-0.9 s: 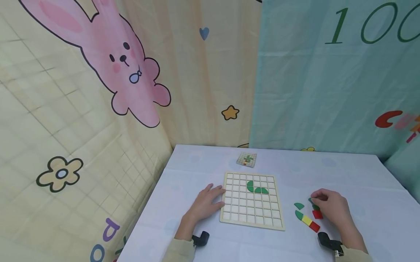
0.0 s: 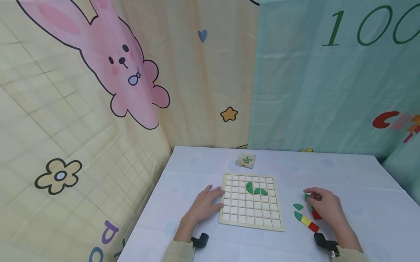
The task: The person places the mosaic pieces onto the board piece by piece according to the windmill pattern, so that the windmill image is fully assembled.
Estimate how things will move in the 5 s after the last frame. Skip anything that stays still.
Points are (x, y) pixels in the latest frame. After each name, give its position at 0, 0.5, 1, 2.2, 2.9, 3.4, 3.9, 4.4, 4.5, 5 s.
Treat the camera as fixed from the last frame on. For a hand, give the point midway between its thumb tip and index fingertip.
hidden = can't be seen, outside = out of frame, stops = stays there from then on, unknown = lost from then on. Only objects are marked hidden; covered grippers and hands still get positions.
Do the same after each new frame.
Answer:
green quarter-circle mosaic piece: (308, 196) (303, 195) (296, 193) (274, 192) (261, 192) (254, 194) (249, 196) stops
right hand: (307, 197) (301, 196) (295, 193) (273, 192) (262, 192) (254, 194) (249, 195) stops

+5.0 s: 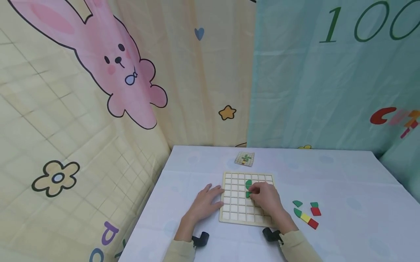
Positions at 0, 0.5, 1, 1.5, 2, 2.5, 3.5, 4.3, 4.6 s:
right hand: (248, 194) (253, 192) (264, 192) (276, 193) (286, 195) (293, 200) (297, 206) stops

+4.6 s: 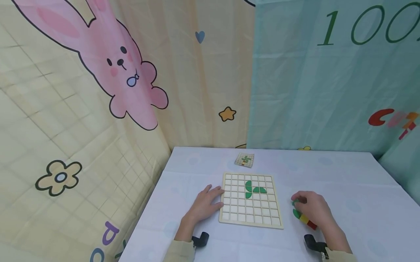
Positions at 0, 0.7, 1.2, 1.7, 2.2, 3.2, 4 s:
green quarter-circle mosaic piece: (295, 202) (291, 200) (284, 195) (276, 191) (267, 190) (248, 189) (241, 194)
right hand: (294, 204) (289, 200) (281, 196) (275, 192) (267, 191) (247, 190) (239, 193)

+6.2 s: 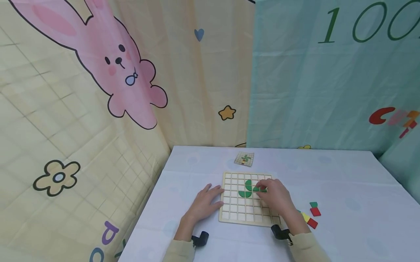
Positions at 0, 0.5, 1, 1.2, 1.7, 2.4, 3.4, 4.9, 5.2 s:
green quarter-circle mosaic piece: (299, 212) (299, 212) (299, 212) (299, 212) (299, 212) (296, 210) (293, 205) (274, 197) (270, 195)
right hand: (255, 192) (266, 195) (279, 199) (284, 199) (292, 204) (295, 213) (291, 205) (274, 199) (271, 196)

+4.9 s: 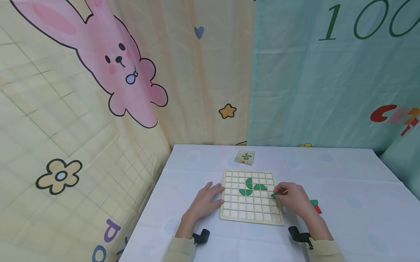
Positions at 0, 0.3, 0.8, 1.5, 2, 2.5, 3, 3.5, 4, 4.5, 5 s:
green quarter-circle mosaic piece: (274, 195) (271, 193) (266, 189) (260, 188) (258, 191) stops
right hand: (274, 197) (271, 194) (266, 190) (260, 189) (257, 192) (258, 193) (257, 194) (255, 195) (255, 196) (260, 195) (273, 193)

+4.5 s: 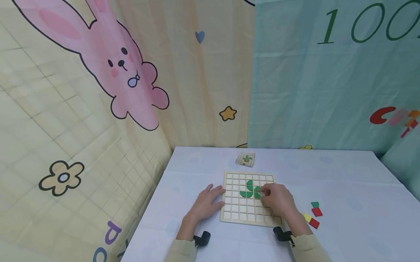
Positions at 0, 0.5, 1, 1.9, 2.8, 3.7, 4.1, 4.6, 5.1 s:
green quarter-circle mosaic piece: (315, 205) (315, 205) hidden hidden (309, 201) (306, 201) (306, 200) (303, 201) (299, 200)
right hand: (261, 197) (273, 195) (290, 197) (306, 201) (307, 202) (304, 203) (304, 203) (302, 201) (299, 201)

